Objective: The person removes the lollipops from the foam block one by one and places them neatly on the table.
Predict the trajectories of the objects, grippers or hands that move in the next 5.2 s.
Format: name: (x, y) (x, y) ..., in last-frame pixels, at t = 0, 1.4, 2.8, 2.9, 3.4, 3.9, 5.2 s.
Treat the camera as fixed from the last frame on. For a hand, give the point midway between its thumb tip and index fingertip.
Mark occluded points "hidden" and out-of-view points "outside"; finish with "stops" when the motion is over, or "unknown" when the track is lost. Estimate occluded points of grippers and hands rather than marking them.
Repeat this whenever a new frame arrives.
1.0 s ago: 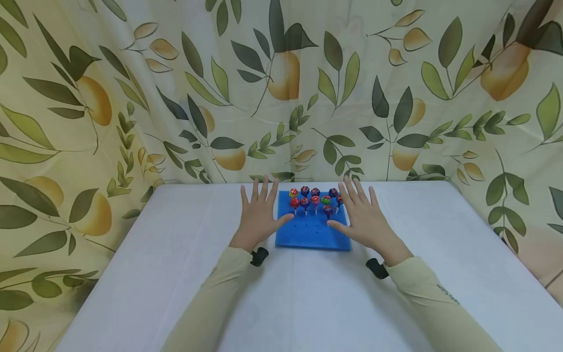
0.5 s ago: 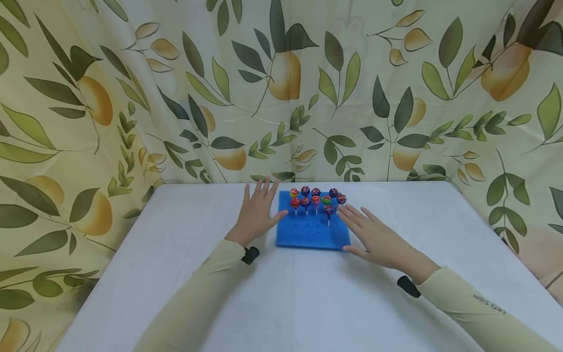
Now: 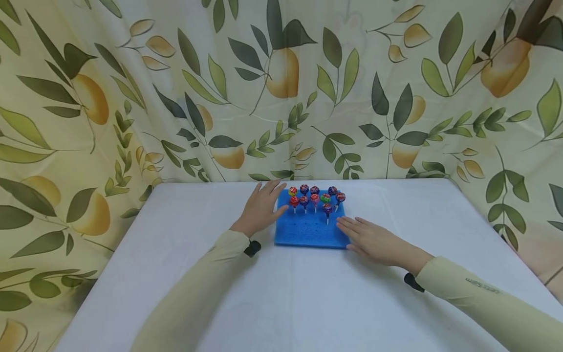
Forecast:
red lollipop: (294, 202) (294, 201) (292, 197) (292, 196) (275, 191) (244, 194) (214, 209)
left hand: (297, 196) (306, 200) (304, 201) (304, 199) (286, 197) (255, 202) (222, 215)

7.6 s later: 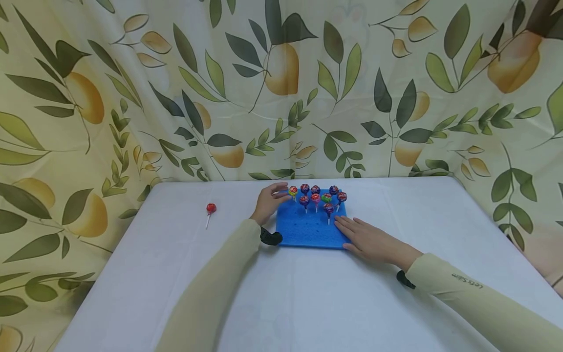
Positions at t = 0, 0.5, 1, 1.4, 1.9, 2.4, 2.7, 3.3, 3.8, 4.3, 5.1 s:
yellow lollipop: (293, 192) (293, 192) (293, 192) (295, 193) (293, 191) (294, 190) (293, 189) (294, 188) (289, 189) (264, 191) (210, 193)
left hand: (299, 190) (303, 194) (305, 196) (306, 196) (305, 194) (305, 194) (306, 193) (304, 193) (300, 195) (276, 197) (221, 199)

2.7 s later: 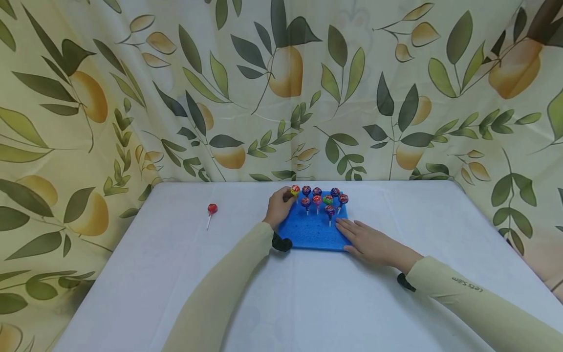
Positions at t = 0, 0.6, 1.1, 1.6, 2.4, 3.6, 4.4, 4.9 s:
yellow lollipop: (295, 191) (296, 190) (291, 191) (266, 192) (212, 193) (201, 208) stops
left hand: (307, 194) (306, 194) (301, 196) (277, 199) (223, 200) (210, 214) (208, 215) (205, 213)

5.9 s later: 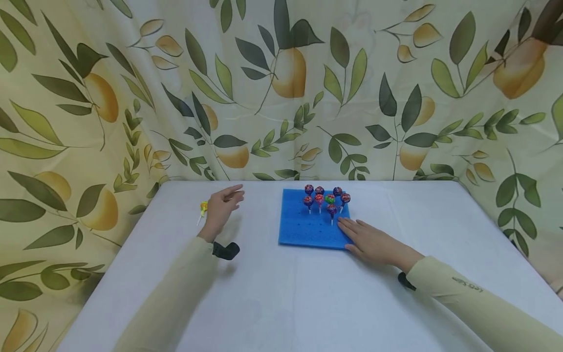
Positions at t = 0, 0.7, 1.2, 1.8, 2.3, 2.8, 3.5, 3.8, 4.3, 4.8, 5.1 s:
purple lollipop: (308, 200) (308, 200) (308, 200) (308, 200) (308, 201) (311, 203) (311, 202) (308, 198) (304, 193) (284, 193) (265, 191)
left hand: (252, 189) (304, 194) (315, 198) (321, 202) (319, 205) (321, 206) (321, 206) (319, 203) (315, 199) (294, 200) (275, 200)

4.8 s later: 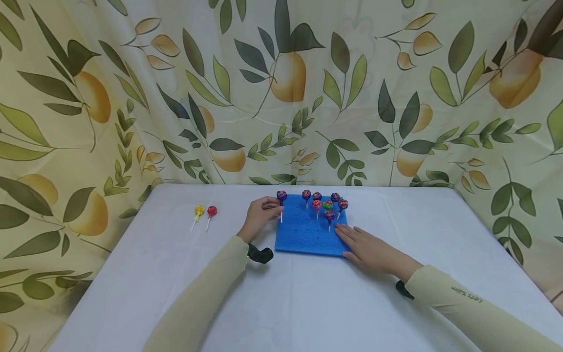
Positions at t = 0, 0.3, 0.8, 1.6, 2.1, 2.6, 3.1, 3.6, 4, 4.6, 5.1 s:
purple lollipop: (281, 198) (262, 196) (233, 201) (226, 210) stops
left hand: (292, 205) (272, 205) (243, 209) (235, 217) (234, 218) (231, 218) (231, 212) (250, 201) (287, 205) (327, 212) (337, 216)

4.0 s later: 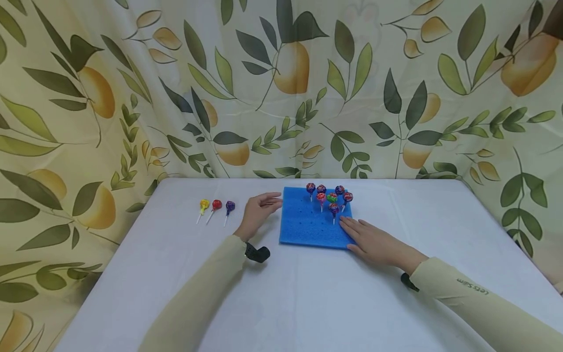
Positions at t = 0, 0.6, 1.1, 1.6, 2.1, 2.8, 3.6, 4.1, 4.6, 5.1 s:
purple lollipop: (333, 208) (333, 208) (333, 208) (334, 209) (337, 210) (337, 206) (318, 197) (289, 190) (253, 181) (213, 181)
left hand: (291, 199) (331, 206) (342, 209) (345, 210) (346, 214) (347, 211) (329, 203) (300, 197) (263, 190) (223, 189)

